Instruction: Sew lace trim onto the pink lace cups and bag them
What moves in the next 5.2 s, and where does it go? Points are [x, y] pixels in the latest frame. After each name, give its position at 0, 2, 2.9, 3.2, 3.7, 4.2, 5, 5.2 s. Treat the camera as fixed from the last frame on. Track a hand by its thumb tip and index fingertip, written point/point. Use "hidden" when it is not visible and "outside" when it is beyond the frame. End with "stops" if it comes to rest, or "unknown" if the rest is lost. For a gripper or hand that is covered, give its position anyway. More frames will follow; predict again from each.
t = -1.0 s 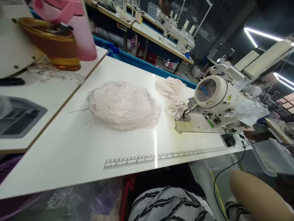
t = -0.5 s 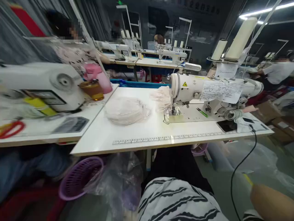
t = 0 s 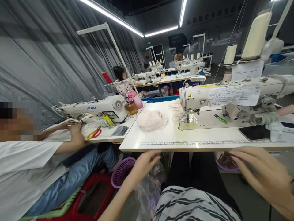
pale pink lace cup: hidden [151, 109] [185, 131] [185, 130] [186, 129] stops
left hand: [160, 156]/[161, 151] [151, 101]/[149, 102] [189, 127]/[188, 120] [189, 125]/[188, 119] stops
right hand: [231, 155]/[227, 151] [210, 132]/[206, 131] [193, 120]/[188, 119] [194, 121]/[189, 119] [196, 120]/[190, 119] [194, 118]/[189, 117] [194, 119]/[189, 118] [195, 119]/[190, 120]

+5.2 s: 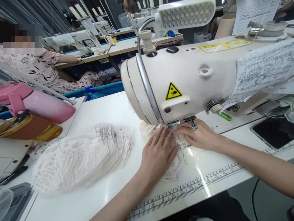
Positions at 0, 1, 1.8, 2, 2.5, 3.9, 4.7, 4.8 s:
pale pink lace cup: [175, 158] [171, 146] [171, 146] [170, 145] [171, 142] [170, 141] [169, 138] [170, 138]
left hand: [178, 148]/[174, 132] [169, 150]/[174, 150] [164, 156]/[172, 145] [164, 155]/[174, 143] [168, 151]/[176, 141] [169, 147]/[172, 134] [167, 146]/[173, 135] [166, 146]/[172, 135]
right hand: [187, 132]/[177, 135] [184, 149]/[176, 143] [180, 147]/[177, 147] [180, 145]/[177, 144] [180, 140]/[178, 140] [179, 134]/[174, 136] [178, 129]/[175, 134] [179, 130]/[175, 133]

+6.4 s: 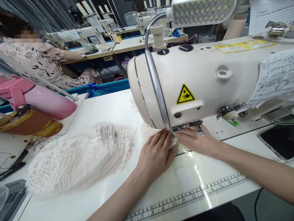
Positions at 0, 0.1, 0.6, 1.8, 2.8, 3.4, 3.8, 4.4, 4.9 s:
pale pink lace cup: [170, 139] [170, 139] [159, 133] [152, 129] [151, 130] [149, 129] [149, 129] [148, 126] [156, 133]
green thread snips: [233, 122] [233, 122] [233, 122] [233, 122] [233, 122] [233, 122] [233, 122] [233, 122] [221, 122]
left hand: [171, 147]/[172, 134] [171, 147]/[172, 133] [173, 149]/[178, 138] [169, 144]/[172, 135] [169, 146]/[175, 137] [168, 144]/[171, 134] [169, 144]/[171, 132] [168, 142]/[169, 132] [156, 128]/[162, 124]
right hand: [183, 135]/[180, 136] [183, 134]/[180, 135] [186, 131]/[181, 135] [185, 135]/[176, 139] [180, 135]/[176, 133] [175, 143]/[173, 133] [175, 142]/[173, 131] [186, 130]/[183, 129] [223, 124]/[212, 117]

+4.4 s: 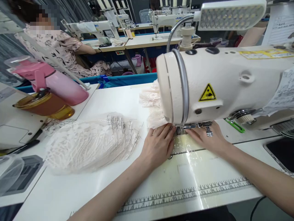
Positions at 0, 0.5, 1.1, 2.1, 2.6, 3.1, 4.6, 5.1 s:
pale pink lace cup: [157, 120] [165, 128] [178, 161] [178, 161] [178, 161] [154, 125] hidden hidden
chain of sewn pink lace cups: [150, 98] [150, 98] [134, 153] [130, 167] [118, 204] [127, 183] [147, 178] outside
green thread snips: [236, 125] [229, 124] [229, 132] [168, 213] [197, 208] [146, 152] outside hidden
left hand: [173, 139]/[175, 129] [164, 124]/[169, 121] [154, 190]/[153, 194] [158, 205]/[152, 215] outside unknown
right hand: [192, 129]/[189, 129] [229, 129]/[218, 120] [247, 140]/[228, 128] [193, 194]/[173, 182] [199, 185]/[190, 175] [156, 145]/[144, 134] outside unknown

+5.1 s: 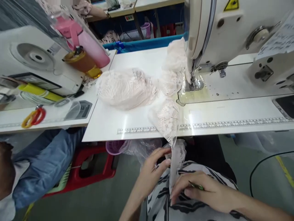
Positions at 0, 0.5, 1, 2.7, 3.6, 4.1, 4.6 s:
chain of sewn pink lace cups: [168, 114] [168, 124] [167, 125] [165, 119] [166, 128] [159, 143] [165, 124]
green thread snips: [197, 186] [195, 158] [184, 157] [181, 177] [188, 165] outside [184, 151]
left hand: [171, 160]/[174, 154] [176, 164]/[180, 163] [178, 167]/[182, 166] [163, 162]/[174, 160] [166, 168]/[165, 170] [164, 146]/[173, 143] [163, 162]/[173, 167]
right hand: [183, 191]/[169, 201] [188, 160]/[181, 152] [175, 161]/[177, 169] [179, 179]/[167, 181] [181, 160]/[170, 155] outside [186, 153]/[176, 154]

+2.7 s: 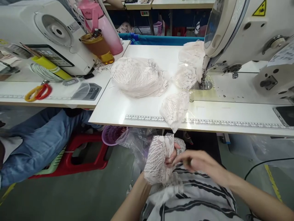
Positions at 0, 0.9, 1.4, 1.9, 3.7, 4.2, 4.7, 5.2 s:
chain of sewn pink lace cups: [175, 109] [173, 118] [166, 131] [173, 114] [176, 114] [163, 133] [167, 122] [167, 123]
green thread snips: [187, 160] [194, 152] [171, 208] [190, 140] [192, 146] [156, 204] [176, 141] [172, 144]
left hand: [169, 148]/[178, 149] [171, 155]/[168, 158] [169, 135]/[179, 134] [168, 149]/[175, 156] [162, 150]/[159, 157] [164, 136]/[174, 134] [163, 164]/[172, 164] [162, 169]/[171, 171]
right hand: [187, 161]/[173, 164] [186, 148]/[176, 142] outside [193, 141]/[181, 143] [187, 139]/[177, 133] outside/[150, 218] [182, 142]/[174, 142] [174, 145]/[168, 146]

